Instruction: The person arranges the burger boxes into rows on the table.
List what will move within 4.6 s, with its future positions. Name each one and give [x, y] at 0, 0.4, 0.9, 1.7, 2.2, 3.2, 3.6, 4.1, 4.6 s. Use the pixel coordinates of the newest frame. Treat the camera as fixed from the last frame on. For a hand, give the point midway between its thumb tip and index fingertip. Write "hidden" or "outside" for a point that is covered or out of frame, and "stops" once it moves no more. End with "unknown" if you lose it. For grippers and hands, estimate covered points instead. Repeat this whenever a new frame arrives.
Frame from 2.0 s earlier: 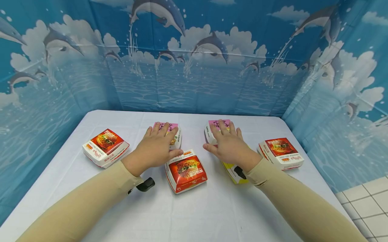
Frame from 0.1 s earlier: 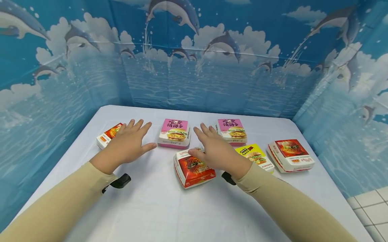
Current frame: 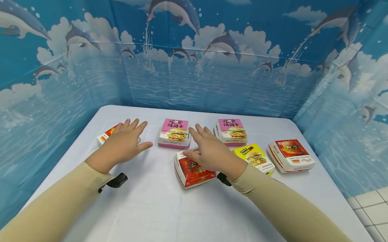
red and white burger box: [113, 136] [113, 136] [113, 136] [115, 142] [115, 142] [115, 141] [115, 142] [120, 148] [127, 157]
left hand: [155, 134] [136, 130] [124, 131] [124, 135] [124, 135] [124, 135] [124, 136] [129, 139] [137, 146]
right hand: [192, 141] [169, 146] [143, 153] [130, 142] [129, 143] [129, 143] [130, 144] [137, 147] [145, 155]

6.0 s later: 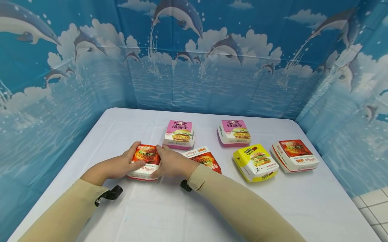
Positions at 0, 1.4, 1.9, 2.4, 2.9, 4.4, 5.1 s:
left hand: [150, 152] [151, 153] [151, 153] [150, 154] [151, 154] [151, 153] [151, 140]
right hand: [159, 161] [159, 160] [160, 160] [160, 160] [160, 160] [162, 160] [168, 148]

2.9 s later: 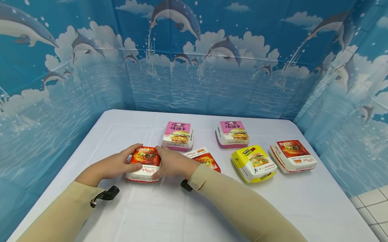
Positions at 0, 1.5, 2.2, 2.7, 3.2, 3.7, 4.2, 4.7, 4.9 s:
left hand: [149, 155] [149, 155] [149, 141] [163, 126] [174, 125] [177, 131] unknown
right hand: [159, 162] [161, 161] [166, 149] [187, 129] [191, 130] [190, 133] [191, 135] unknown

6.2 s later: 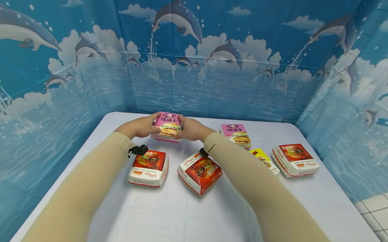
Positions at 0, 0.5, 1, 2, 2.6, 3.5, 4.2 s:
pink burger box: [167, 126] [162, 124] [158, 128] [158, 133] stops
left hand: [167, 121] [161, 119] [158, 124] [159, 130] [159, 130] unknown
right hand: [181, 125] [175, 123] [171, 126] [171, 131] stops

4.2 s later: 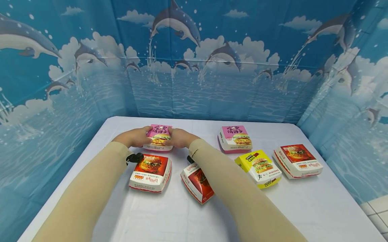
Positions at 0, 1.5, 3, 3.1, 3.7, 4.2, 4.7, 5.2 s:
left hand: [159, 135] [160, 134] [159, 128] [159, 127] [169, 125] [181, 131] [194, 144] [202, 168]
right hand: [172, 135] [173, 135] [178, 128] [179, 127] [183, 124] [192, 128] [205, 139] [215, 162]

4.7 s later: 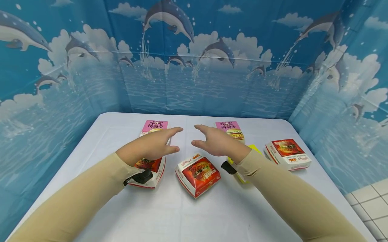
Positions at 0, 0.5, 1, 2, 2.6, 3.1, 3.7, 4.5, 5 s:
red and white burger box: [198, 175] [198, 175] [198, 174] [197, 175] [198, 175] [200, 175] [201, 167] [201, 141] [199, 139]
left hand: [188, 139] [195, 164] [198, 173] [198, 175] [198, 175] [199, 173] [200, 163] [200, 137] [198, 135]
right hand: [199, 135] [208, 158] [209, 167] [209, 168] [211, 168] [215, 168] [215, 163] [214, 137] [211, 133]

